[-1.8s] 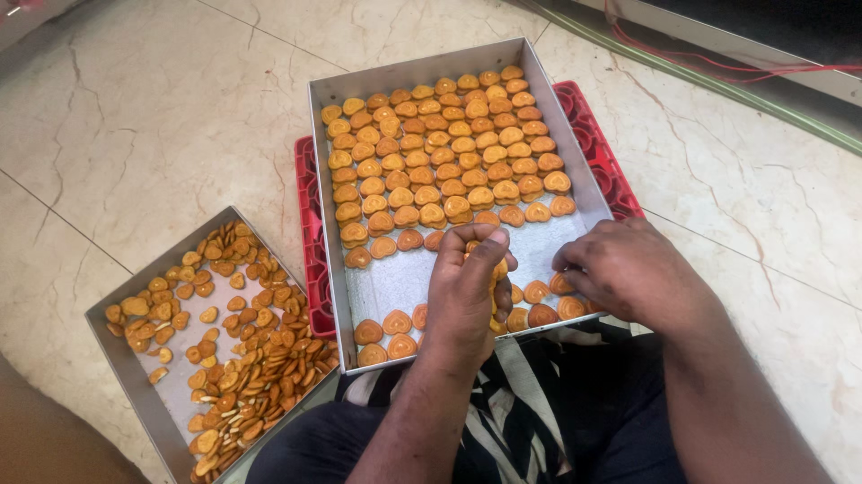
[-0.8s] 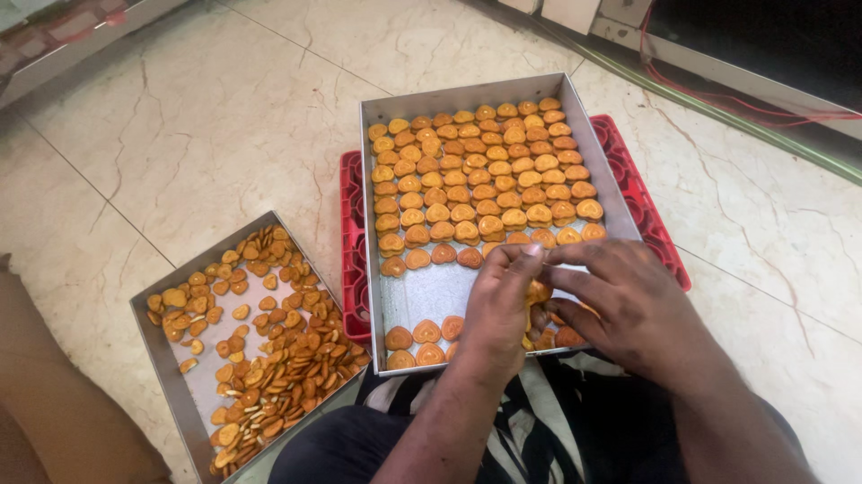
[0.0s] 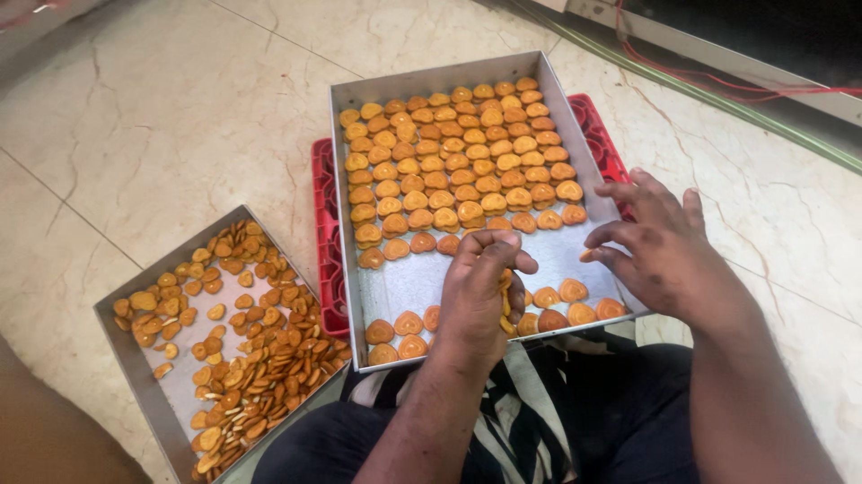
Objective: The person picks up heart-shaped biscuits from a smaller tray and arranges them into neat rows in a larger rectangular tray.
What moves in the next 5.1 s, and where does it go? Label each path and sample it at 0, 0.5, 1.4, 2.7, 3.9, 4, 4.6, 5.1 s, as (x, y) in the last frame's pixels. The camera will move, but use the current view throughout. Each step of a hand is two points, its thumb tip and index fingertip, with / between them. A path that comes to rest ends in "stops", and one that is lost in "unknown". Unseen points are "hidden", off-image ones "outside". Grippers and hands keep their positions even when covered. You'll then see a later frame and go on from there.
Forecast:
first handful of heart-shaped biscuits: (506, 298) (509, 298) (470, 278) (252, 279) (287, 272) (290, 273) (338, 275) (313, 270)
heart-shaped biscuit: (589, 255) (600, 281) hidden (589, 297) stops
heart-shaped biscuit: hidden hidden (515, 300) (373, 306) stops
heart-shaped biscuit: hidden hidden hidden hidden hidden hidden (344, 291) (390, 270)
left hand: (508, 240)/(508, 240) (515, 238)/(514, 240) (430, 225)/(456, 227) (204, 248)/(233, 240) (223, 249)/(268, 234) (226, 249)/(271, 235) (298, 236)/(309, 237) (273, 229)/(289, 230)
right hand: (597, 261)/(591, 247) (603, 277)/(599, 260) (515, 320)/(524, 296) (378, 310)/(381, 296) (372, 346)/(372, 332) (372, 347)/(372, 333) (360, 301)/(362, 274) (398, 266)/(394, 245)

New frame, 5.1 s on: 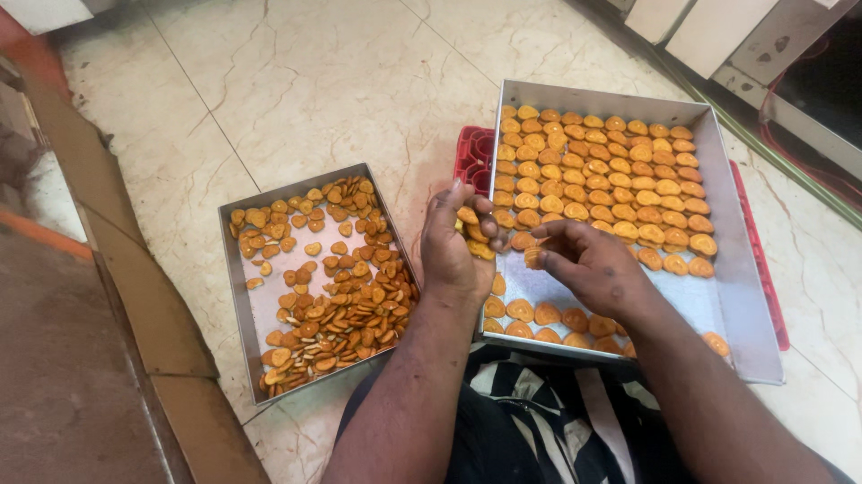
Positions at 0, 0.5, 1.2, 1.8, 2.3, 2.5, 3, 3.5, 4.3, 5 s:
first handful of heart-shaped biscuits: (474, 233) (474, 233) (472, 231) (512, 248) (517, 257) (506, 256) (510, 256) (509, 251) (542, 260) (537, 258)
heart-shaped biscuit: (535, 257) (523, 280) (526, 289) stops
heart-shaped biscuit: hidden hidden hidden (520, 238) (556, 253) (561, 262) (549, 293) stops
heart-shaped biscuit: hidden hidden hidden hidden hidden hidden hidden hidden (565, 258) (584, 287)
left hand: (456, 185)/(463, 190) (454, 187)/(464, 191) (438, 185)/(464, 193) (502, 213)/(503, 212) (502, 212)/(504, 217) (493, 207)/(496, 212) (499, 206)/(501, 213) (477, 197)/(508, 213) (533, 215)/(542, 235) (530, 211)/(540, 230)
right hand: (540, 255)/(535, 236) (527, 275)/(527, 268) (522, 262)/(525, 254) (525, 274)/(521, 253) (552, 266)/(556, 252) (563, 270)/(566, 253) (552, 290)/(554, 288) (550, 293)/(559, 279) (573, 264)/(566, 242) (587, 282)/(586, 273)

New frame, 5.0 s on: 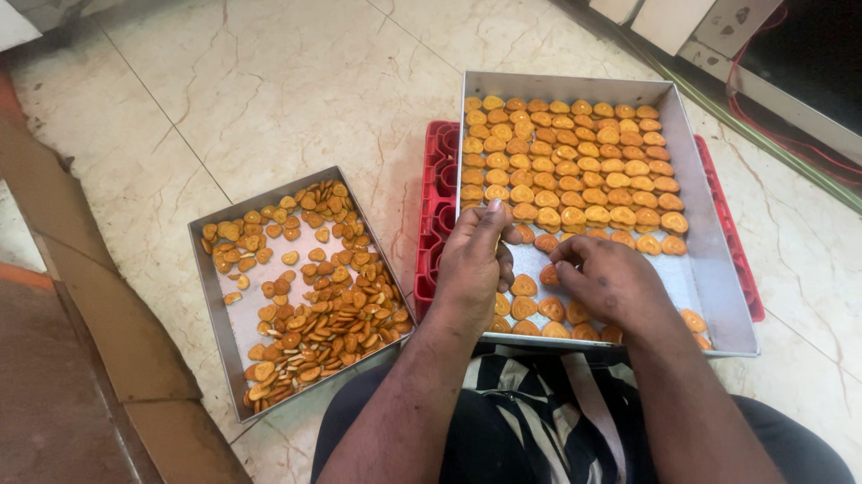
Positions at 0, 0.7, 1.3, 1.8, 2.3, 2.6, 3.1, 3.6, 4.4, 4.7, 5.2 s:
first handful of heart-shaped biscuits: (504, 249) (498, 248) hidden hidden hidden (514, 275) hidden hidden (506, 281) (503, 277) hidden
heart-shaped biscuit: hidden hidden (556, 273) (580, 270) (573, 288) stops
heart-shaped biscuit: hidden hidden hidden hidden hidden hidden hidden (656, 245) (596, 280) stops
left hand: (493, 202)/(505, 221) (471, 197)/(505, 214) (552, 229)/(558, 250) (539, 229)/(537, 246) (523, 221)/(522, 228) (508, 209)/(520, 224) (561, 263)/(548, 218) (515, 217)/(509, 215) (498, 215)/(506, 227) (468, 208)/(500, 224) (513, 246)/(550, 224)
right hand: (558, 269)/(558, 260) (555, 276)/(557, 266) (561, 288)/(564, 257) (594, 269)/(595, 258) (586, 286)/(584, 274) (584, 287)/(584, 274) (553, 307)/(558, 275) (640, 249)/(661, 238) (610, 283)/(602, 265) (609, 285)/(601, 267) (544, 307)/(543, 277)

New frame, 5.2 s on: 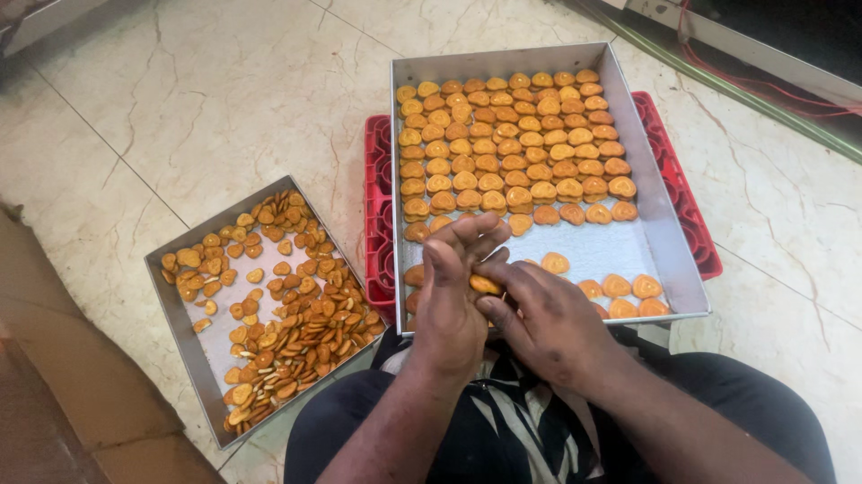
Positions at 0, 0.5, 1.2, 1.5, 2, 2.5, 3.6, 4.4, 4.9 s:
second handful of heart-shaped biscuits: hidden hidden hidden hidden hidden hidden (248, 236) (525, 230) (532, 241)
heart-shaped biscuit: (485, 284) (582, 252) (580, 268) (589, 273) stops
heart-shaped biscuit: hidden hidden hidden hidden hidden hidden hidden (682, 217) (630, 267)
left hand: (429, 251)/(478, 218) (440, 227)/(450, 221) (452, 224)/(453, 222) (318, 215)/(311, 207) (273, 319)/(232, 329) (306, 276)/(275, 260) (219, 196)/(229, 205) (496, 194)/(516, 197) (502, 194)/(519, 201)
right hand: (483, 304)/(481, 272) (594, 255)/(586, 237) (587, 268)/(589, 260) (570, 276)/(573, 259) (505, 318)/(498, 295) (531, 323)/(532, 309) (509, 316)/(503, 301) (694, 225)/(692, 206) (638, 270)/(628, 255)

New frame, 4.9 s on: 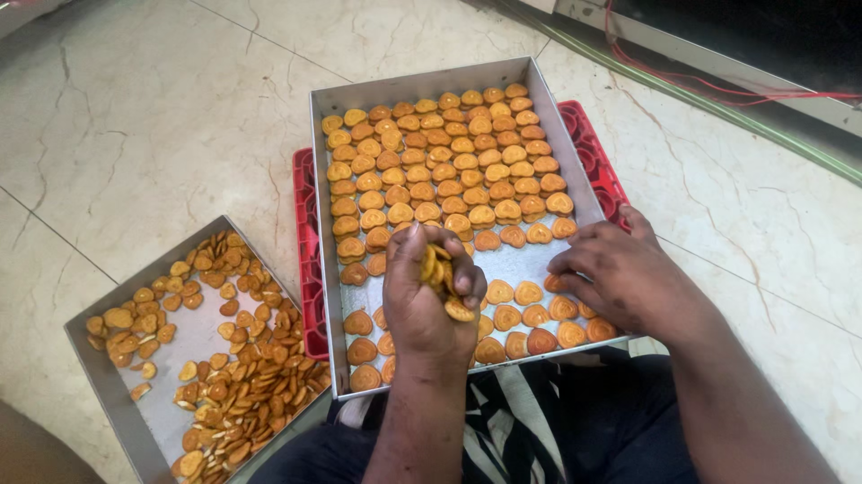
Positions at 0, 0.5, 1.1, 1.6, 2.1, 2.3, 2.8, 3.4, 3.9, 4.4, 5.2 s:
second handful of heart-shaped biscuits: (443, 280) (461, 279) (535, 296) (503, 284) (506, 283) (502, 280) (447, 279) (384, 277) (273, 284) (271, 278) (317, 261)
heart-shaped biscuit: hidden hidden hidden (580, 248) (581, 273) (580, 279) (571, 282) stops
heart-shaped biscuit: hidden hidden hidden hidden hidden hidden hidden (393, 323) (354, 278) (351, 301) hidden
left hand: (408, 234)/(426, 240) (424, 229)/(455, 236) (510, 252)/(534, 278) (485, 227)/(505, 252) (487, 231)/(512, 250) (482, 228)/(507, 248) (392, 228)/(433, 234) (347, 234)/(360, 237) (232, 246)/(245, 251) (230, 243)/(248, 249) (276, 235)/(300, 221)
right hand: (561, 288)/(553, 272) (557, 288)/(550, 273) (524, 314)/(524, 256) (594, 254)/(595, 236) (590, 273)/(577, 256) (588, 275)/(579, 261) (579, 274)/(576, 259) (409, 345)/(397, 310) (358, 268)/(362, 255) (358, 295)/(354, 284) (348, 274)/(342, 254)

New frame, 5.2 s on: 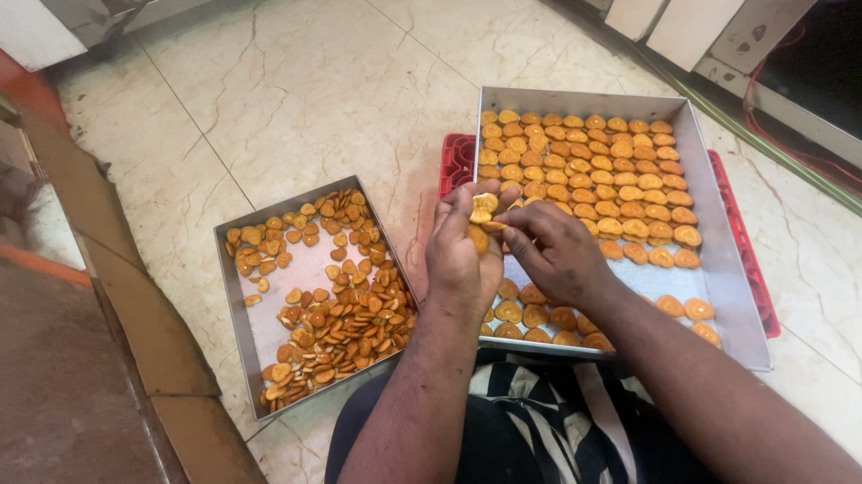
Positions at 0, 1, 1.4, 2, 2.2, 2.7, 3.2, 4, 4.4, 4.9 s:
second handful of heart-shaped biscuits: (481, 221) (456, 230) (456, 228) (487, 226) (475, 226) (473, 223) (470, 222) (484, 227) (525, 245) (495, 236)
heart-shaped biscuit: (494, 226) (512, 269) stops
heart-shaped biscuit: hidden hidden hidden (496, 245) (513, 247) (533, 266) (534, 272) stops
heart-shaped biscuit: hidden hidden hidden hidden hidden hidden hidden hidden (537, 224) (568, 268)
left hand: (457, 188)/(476, 183) (437, 189)/(445, 190) (410, 188)/(446, 191) (467, 190)/(475, 193) (458, 193)/(464, 198) (457, 194)/(466, 196) (455, 193)/(462, 193) (442, 194)/(482, 194) (505, 198)/(526, 207) (482, 199)/(487, 206)
right hand: (503, 239)/(500, 222) (523, 276)/(519, 263) (506, 258)/(512, 244) (505, 259)/(502, 239) (525, 255)/(519, 241) (534, 264)/(540, 252) (543, 266)/(537, 255) (524, 256)/(528, 243) (546, 230)/(545, 214) (572, 269)/(554, 254)

